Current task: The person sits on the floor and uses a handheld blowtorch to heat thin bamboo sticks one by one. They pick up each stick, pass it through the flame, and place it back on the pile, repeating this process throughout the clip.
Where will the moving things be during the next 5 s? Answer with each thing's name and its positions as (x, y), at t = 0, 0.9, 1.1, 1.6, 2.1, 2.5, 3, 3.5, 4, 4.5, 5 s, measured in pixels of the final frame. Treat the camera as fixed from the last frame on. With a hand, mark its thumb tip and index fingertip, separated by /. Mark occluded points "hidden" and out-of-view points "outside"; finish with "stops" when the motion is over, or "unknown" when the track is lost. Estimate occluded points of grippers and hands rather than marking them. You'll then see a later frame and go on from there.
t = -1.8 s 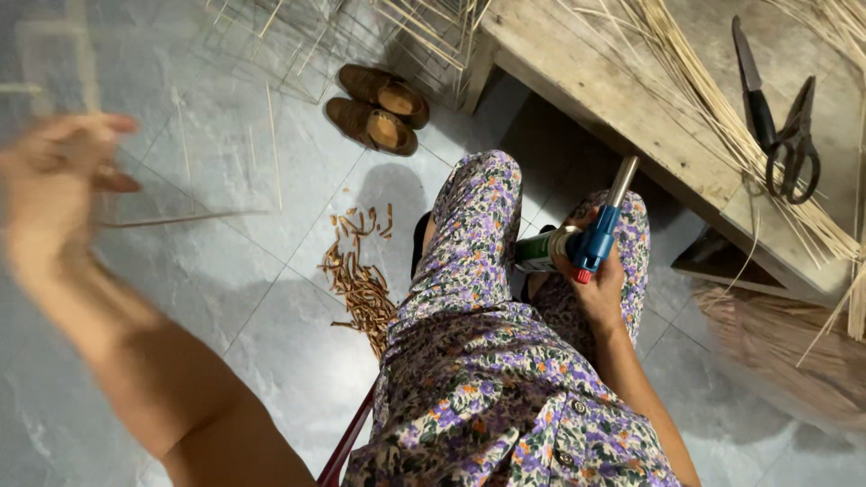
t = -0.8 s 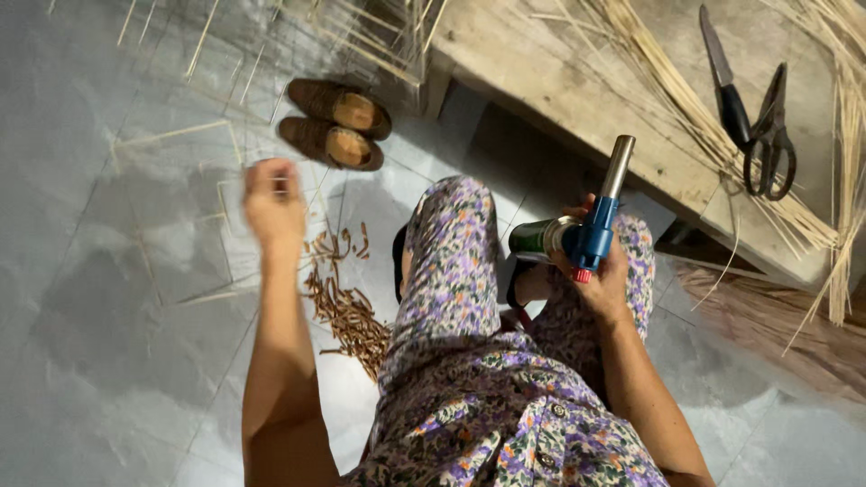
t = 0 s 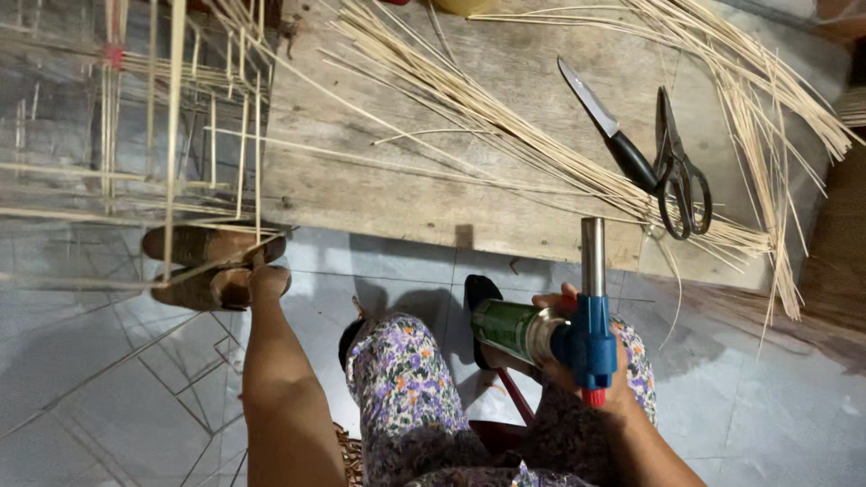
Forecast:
blue blowtorch on green gas canister: (574, 338) (547, 322) (547, 307) (539, 264) (550, 233) (568, 213) (571, 218) (570, 221) stops
pair of brown shoes: (214, 265) (410, 248) (412, 228) (465, 194) hidden hidden hidden hidden hidden hidden hidden
left hand: (287, 265)/(257, 245) (407, 250)/(408, 240) (418, 235)/(424, 214) (456, 236)/(461, 205) (541, 272)/(544, 188) (557, 258)/(561, 157) (572, 250)/(568, 168) (566, 237)/(561, 175) (576, 243)/(564, 174) (590, 241)/(566, 177) (589, 247)/(569, 173)
right hand: (542, 366)/(568, 286) (519, 345)/(547, 274) (517, 328)/(546, 261) (514, 278)/(543, 223) (528, 261)/(554, 214) (574, 256)/(582, 253) (589, 258)/(545, 264) (575, 262)/(555, 281) (568, 262)/(548, 280) stops

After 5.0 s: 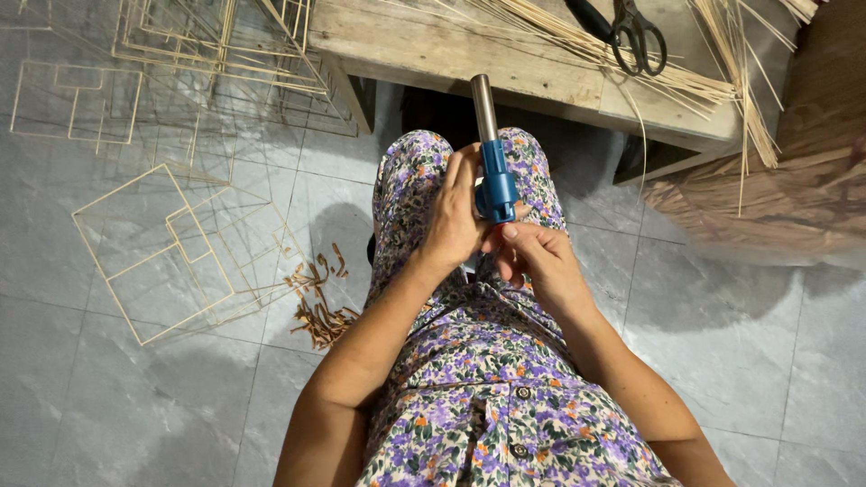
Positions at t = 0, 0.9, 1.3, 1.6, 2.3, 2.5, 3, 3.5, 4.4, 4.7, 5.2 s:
left hand: (525, 206)/(485, 142) (526, 196)/(489, 144) (529, 193)/(488, 137) (532, 192)/(490, 140) (526, 190)/(487, 147) (521, 201)/(484, 136) (502, 242)/(448, 134) (498, 234)/(447, 133) (501, 242)/(474, 140) (509, 235)/(475, 140) (511, 232)/(474, 139)
right hand: (513, 226)/(492, 248) (515, 221)/(491, 244) (517, 218)/(494, 240) (514, 217)/(499, 240) (513, 220)/(491, 243) (512, 226)/(513, 214) (464, 233)/(474, 142) (459, 219)/(471, 160) (486, 231)/(509, 236) (489, 228)/(505, 239) (492, 226)/(498, 238)

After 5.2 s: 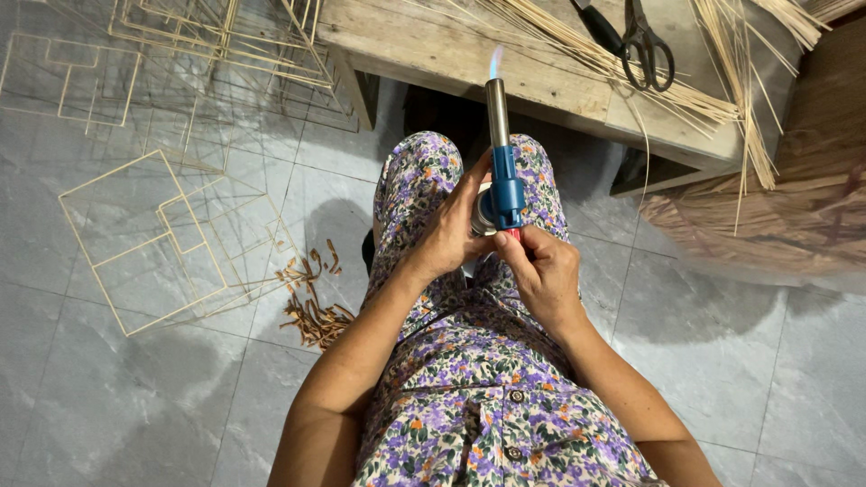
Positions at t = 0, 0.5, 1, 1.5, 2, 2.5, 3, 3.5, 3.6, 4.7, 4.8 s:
blue blowtorch on green gas canister: (503, 196) (505, 196) (506, 196) (506, 197) (510, 206) (510, 206) (512, 206) (510, 208) (507, 208) (514, 211) (514, 217)
black scissors: (641, 39) (641, 39) (641, 39) (641, 39) (641, 39) (659, 21) (679, 10) outside stops
knife with black and red handle: (583, 9) (583, 9) (583, 9) (583, 9) (583, 9) (583, 9) (583, 9) (596, 4) outside outside outside
left hand: (519, 243)/(488, 147) (520, 243)/(490, 148) (521, 243)/(492, 149) (519, 249)/(488, 148) (518, 252)/(489, 160) (521, 248)/(498, 164) (522, 244)/(503, 159) (518, 248)/(503, 170) (515, 248)/(499, 170) (474, 241)/(487, 160) (457, 201)/(476, 141)
right hand: (501, 235)/(506, 248) (503, 234)/(506, 250) (504, 234)/(504, 249) (510, 242)/(512, 252) (644, 93)/(637, 103) (643, 58)/(667, 45) (691, 48)/(698, 37) (623, 26)/(636, 11) (622, 32)/(636, 22) (485, 245)/(500, 196) (486, 249)/(502, 199)

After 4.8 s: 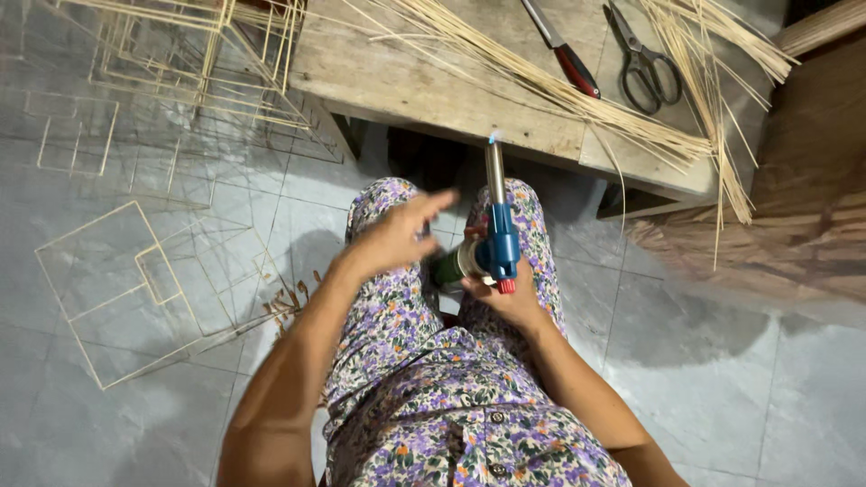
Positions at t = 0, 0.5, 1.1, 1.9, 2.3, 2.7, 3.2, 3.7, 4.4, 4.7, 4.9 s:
blue blowtorch on green gas canister: (490, 253) (494, 255) (496, 242) (505, 240) stops
bundle of thin bamboo sticks: (518, 68) (518, 68) (485, 54) (473, 78) (487, 13) (455, 90) (457, 91) (449, 77) (441, 71) (430, 36) (429, 34)
left hand: (436, 240)/(450, 184) (424, 81)/(435, 69) (456, 70)/(483, 36) (475, 81)/(474, 70) (494, 26)/(476, 21) (443, 106)/(441, 86) (457, 105)/(451, 91) (475, 90)/(461, 99) (464, 83)/(453, 91) (446, 51)/(445, 65) (443, 48)/(443, 66)
right hand: (466, 285)/(479, 237) (466, 280)/(485, 231) (466, 269)/(486, 218) (476, 268)/(499, 215) stops

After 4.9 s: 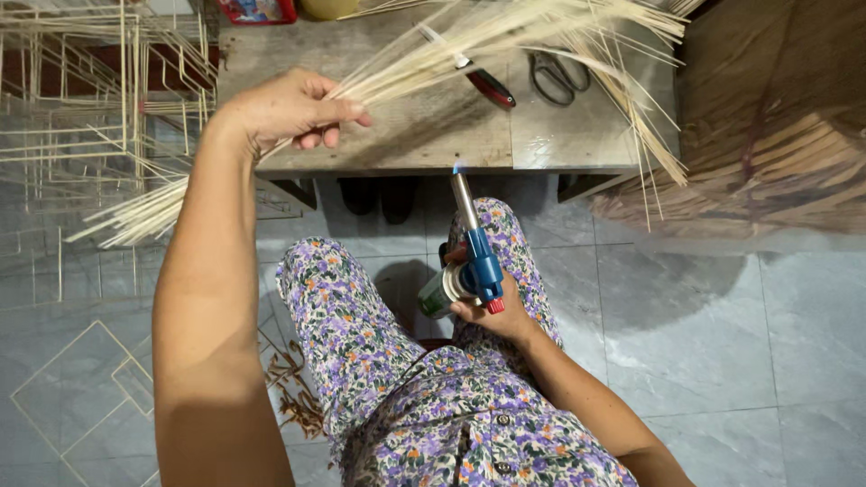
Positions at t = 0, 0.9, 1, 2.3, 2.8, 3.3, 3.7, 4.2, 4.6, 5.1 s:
blue blowtorch on green gas canister: (474, 275) (474, 281) (474, 279) (468, 251) (454, 243) (473, 266) (465, 269) (507, 206) (481, 251) (476, 260)
bundle of thin bamboo sticks: (341, 99) (335, 116) (336, 114) (258, 153) stops
single thin bamboo stick: hidden hidden hidden hidden (277, 119) (317, 138) (352, 140) (372, 149) (369, 150) (364, 146)
left hand: (358, 111)/(363, 125) (334, 137)/(320, 117) (334, 136)/(320, 114) unknown
right hand: (451, 309)/(458, 254) (451, 311)/(456, 257) (451, 311)/(457, 256) (448, 288)/(449, 235) (451, 282)/(429, 213) (472, 308)/(442, 235) (463, 309)/(434, 242) (496, 249)/(478, 166) (480, 293)/(452, 222) (479, 302)/(444, 234)

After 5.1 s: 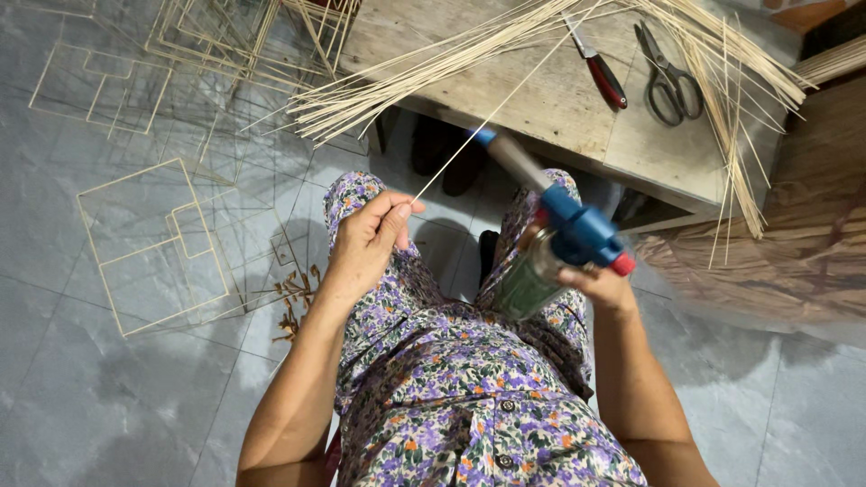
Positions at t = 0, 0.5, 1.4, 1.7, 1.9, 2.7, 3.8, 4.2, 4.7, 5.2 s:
blue blowtorch on green gas canister: (571, 239) (616, 207) (568, 167) (603, 151) (585, 190) (549, 232) (558, 172) (581, 188) (567, 212) (547, 195)
single thin bamboo stick: (507, 99) (505, 104) (613, 118) (552, 139) (533, 165) (484, 72) (577, 107) (501, 87) (501, 79) (564, 93)
left hand: (408, 208)/(419, 208) (401, 221)/(414, 221) (455, 221)/(466, 213) (407, 216)/(415, 211) (396, 196)/(405, 191) (409, 168)/(419, 163) (455, 211)/(467, 201) (396, 196)/(406, 189) (407, 181)/(417, 176) (446, 191)/(456, 184)
right hand: (562, 277)/(545, 207) (596, 244)/(588, 170) (559, 210)/(538, 135) (590, 191)/(571, 112) (579, 226)/(558, 142) (546, 273)/(522, 200) (553, 214)/(531, 139) (568, 229)/(547, 155) (562, 251)/(543, 175) (547, 238)/(521, 160)

